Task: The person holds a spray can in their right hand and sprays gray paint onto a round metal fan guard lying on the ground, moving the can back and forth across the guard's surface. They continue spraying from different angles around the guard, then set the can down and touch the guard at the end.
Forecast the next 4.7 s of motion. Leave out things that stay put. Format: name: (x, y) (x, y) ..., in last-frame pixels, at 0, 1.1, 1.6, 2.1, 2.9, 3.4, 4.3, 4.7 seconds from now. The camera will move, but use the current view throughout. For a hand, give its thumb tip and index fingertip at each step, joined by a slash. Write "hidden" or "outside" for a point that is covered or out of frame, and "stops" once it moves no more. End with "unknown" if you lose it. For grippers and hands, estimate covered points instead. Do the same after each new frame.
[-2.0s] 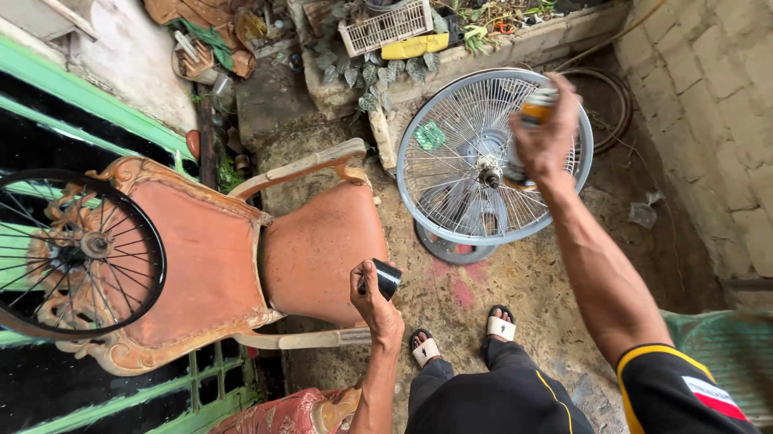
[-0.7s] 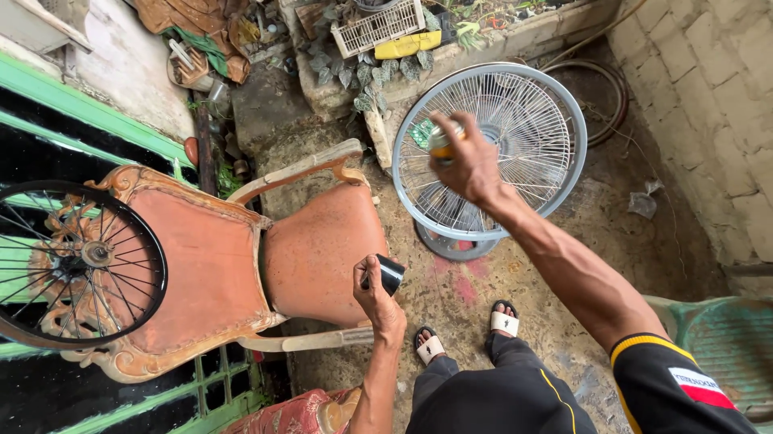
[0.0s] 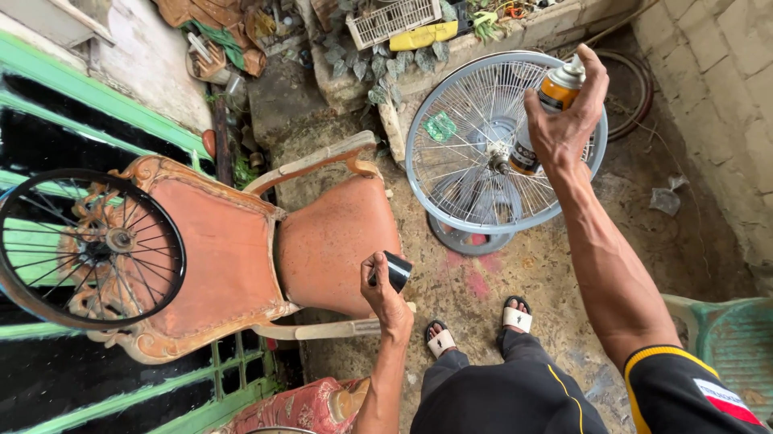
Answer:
orange-labeled spray paint can: (546, 111) (442, 199) (442, 221) (560, 259) (625, 181) (580, 146) (538, 197) (577, 149)
black spray can cap: (394, 271) (386, 282) (402, 278) (419, 270) (424, 262) stops
left hand: (378, 256)/(387, 261) (370, 270)/(380, 271) (387, 264)/(394, 264) (406, 252)/(413, 257) (410, 246)/(417, 250) stops
right hand: (539, 93)/(582, 57) (436, 206)/(434, 174) (433, 232)/(431, 198) (546, 256)/(556, 223) (605, 171)/(643, 135) (560, 130)/(595, 92) (520, 192)/(538, 154) (564, 126)/(602, 96)

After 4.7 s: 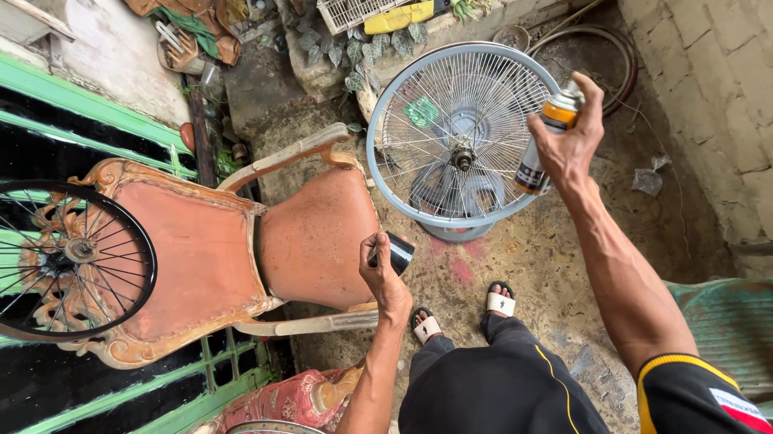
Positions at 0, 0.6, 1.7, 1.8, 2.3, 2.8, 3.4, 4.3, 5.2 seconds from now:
orange-labeled spray paint can: (548, 136) (536, 162) (533, 187) (533, 180) (534, 175) (514, 194) (509, 185) (562, 148) (531, 179)
black spray can cap: (396, 253) (400, 252) (437, 249) (443, 248) (487, 237) (484, 252) (481, 256) (476, 254) (483, 250)
left hand: (381, 238)/(389, 240) (385, 237)/(391, 239) (424, 233)/(425, 235) (429, 229)/(429, 231) (468, 221)/(470, 228) (463, 238)/(462, 244) stops
right hand: (535, 112)/(572, 80) (514, 145)/(544, 105) (513, 174)/(545, 134) (512, 169)/(543, 128) (509, 167)/(529, 122) (492, 189)/(501, 152) (489, 179)/(496, 140) (525, 153)/(547, 102) (512, 186)/(508, 138)

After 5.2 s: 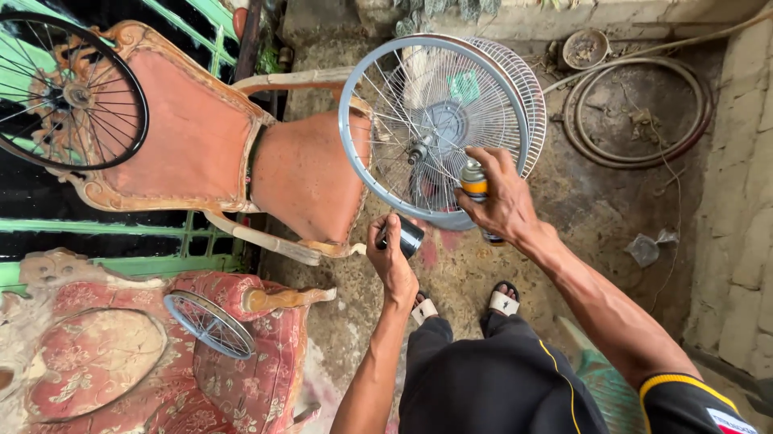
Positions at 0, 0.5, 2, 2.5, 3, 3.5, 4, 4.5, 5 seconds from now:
orange-labeled spray paint can: (477, 193) (459, 193) (429, 198) (438, 180) (441, 228) (438, 219) (409, 190) (428, 194) (453, 246)
black spray can cap: (407, 236) (397, 242) (336, 215) (337, 208) (335, 192) (338, 182) (341, 180) (332, 176) (337, 182)
left hand: (390, 219)/(394, 222) (379, 226)/(384, 227) (328, 197)/(339, 197) (328, 188)/(340, 191) (328, 171)/(339, 176) (334, 161)/(343, 164) (336, 160)/(347, 162) (328, 157)/(340, 159) (332, 161)/(344, 166)
right hand: (461, 192)/(471, 146) (449, 196)/(454, 155) (424, 198)/(438, 165) (431, 172)/(449, 146) (435, 220)/(457, 195) (436, 197)/(466, 187) (406, 172)/(427, 155) (434, 170)/(468, 169) (456, 221)/(490, 228)

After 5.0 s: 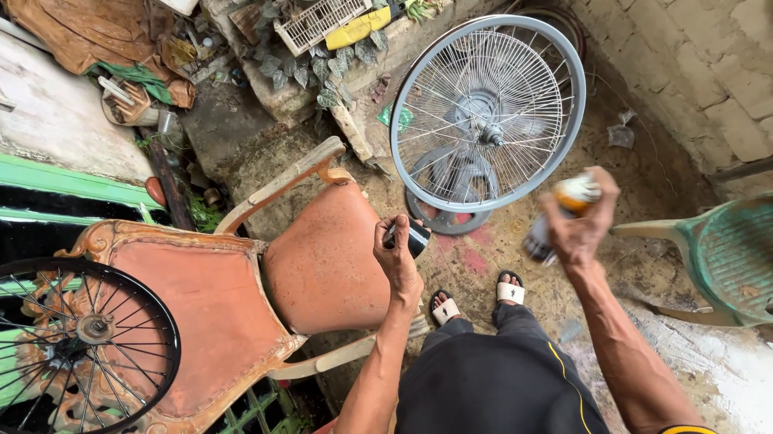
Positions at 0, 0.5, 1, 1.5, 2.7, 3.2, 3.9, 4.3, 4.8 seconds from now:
orange-labeled spray paint can: (563, 212) (597, 227) (619, 216) (626, 217) (554, 154) (567, 150) (566, 125) (542, 163) (574, 127)
black spray can cap: (413, 237) (434, 237) (442, 235) (440, 244) (425, 257) (427, 255) (434, 248) stops
left hand: (400, 218)/(403, 221) (423, 218)/(425, 220) (432, 217)/(434, 222) (429, 224)/(436, 232) (413, 240)/(417, 245) (415, 237)/(418, 243) (423, 229)/(424, 236) stops
right hand: (544, 192)/(587, 170) (580, 211)/(622, 166) (604, 197)/(655, 151) (608, 203)/(658, 157) (544, 132)/(576, 106) (555, 129)/(589, 105) (553, 106)/(587, 70) (520, 155)/(543, 115) (559, 108)/(593, 73)

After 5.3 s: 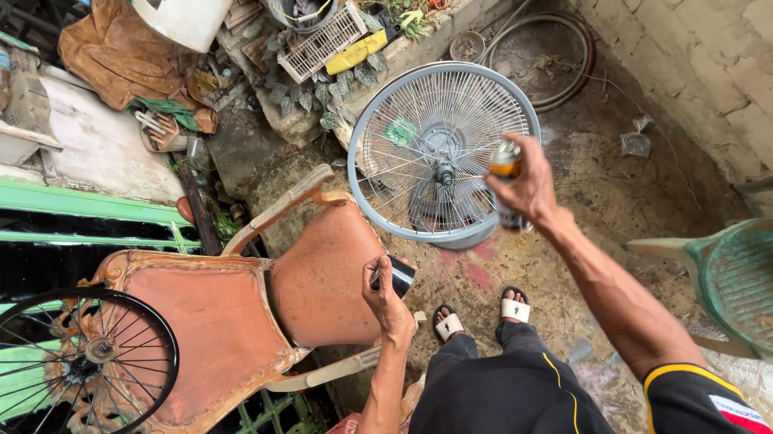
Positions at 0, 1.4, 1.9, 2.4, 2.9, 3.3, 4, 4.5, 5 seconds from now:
orange-labeled spray paint can: (507, 181) (499, 156) (501, 152) (463, 110) (452, 119) (485, 162) (490, 148) (487, 144) (458, 143)
black spray can cap: (397, 275) (394, 274) (388, 275) (384, 275) (382, 275) (379, 278) (377, 275) (369, 282) (367, 285)
left hand: (383, 259)/(390, 263) (379, 258)/(387, 261) (372, 261)/(380, 263) (366, 263)/(377, 264) (364, 261)/(374, 263) (362, 264)/(371, 264) (360, 264)/(370, 264) (352, 273)/(361, 272) (350, 274)/(360, 273)
right hand: (489, 172)/(504, 135) (482, 168)/(474, 126) (486, 164)/(474, 122) (446, 119)/(442, 72) (433, 123)/(421, 80) (467, 180)/(441, 141) (473, 163)/(444, 127) (466, 158)/(437, 124) (449, 160)/(418, 129)

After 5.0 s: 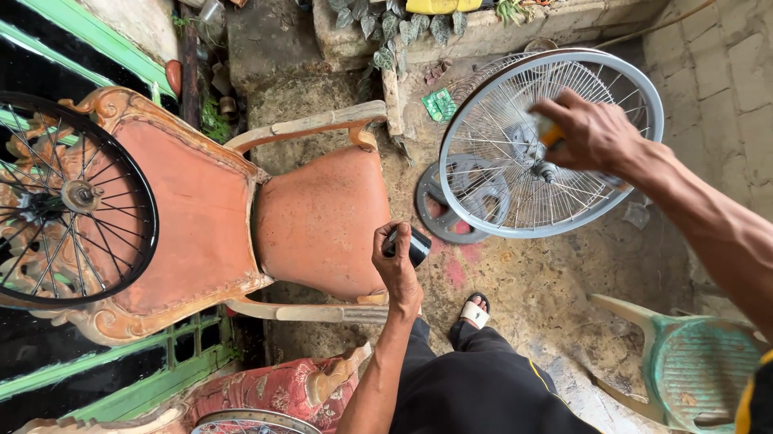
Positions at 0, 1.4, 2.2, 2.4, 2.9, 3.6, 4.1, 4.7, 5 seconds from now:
orange-labeled spray paint can: (565, 145) (558, 195) (510, 219) (529, 212) (499, 213) (506, 199) (499, 203) (508, 190) (495, 190)
black spray can cap: (413, 245) (404, 243) (403, 241) (406, 240) (407, 240) (403, 233) (404, 230) (406, 229) (411, 227)
left hand: (404, 227)/(405, 230) (394, 223)/(398, 229) (398, 218)/(398, 224) (401, 219)/(401, 225) (403, 220)/(403, 223) (400, 214)/(401, 217) (403, 210)/(401, 215) (403, 209)/(402, 214) (408, 207)/(407, 212)
right hand: (545, 157)/(532, 112) (544, 168)/(586, 146) (495, 199)/(537, 184) (521, 190)/(560, 179) (492, 194)/(530, 180) (509, 174)/(550, 166) (496, 177)/(536, 165) (510, 162)/(551, 152) (490, 163)/(539, 151)

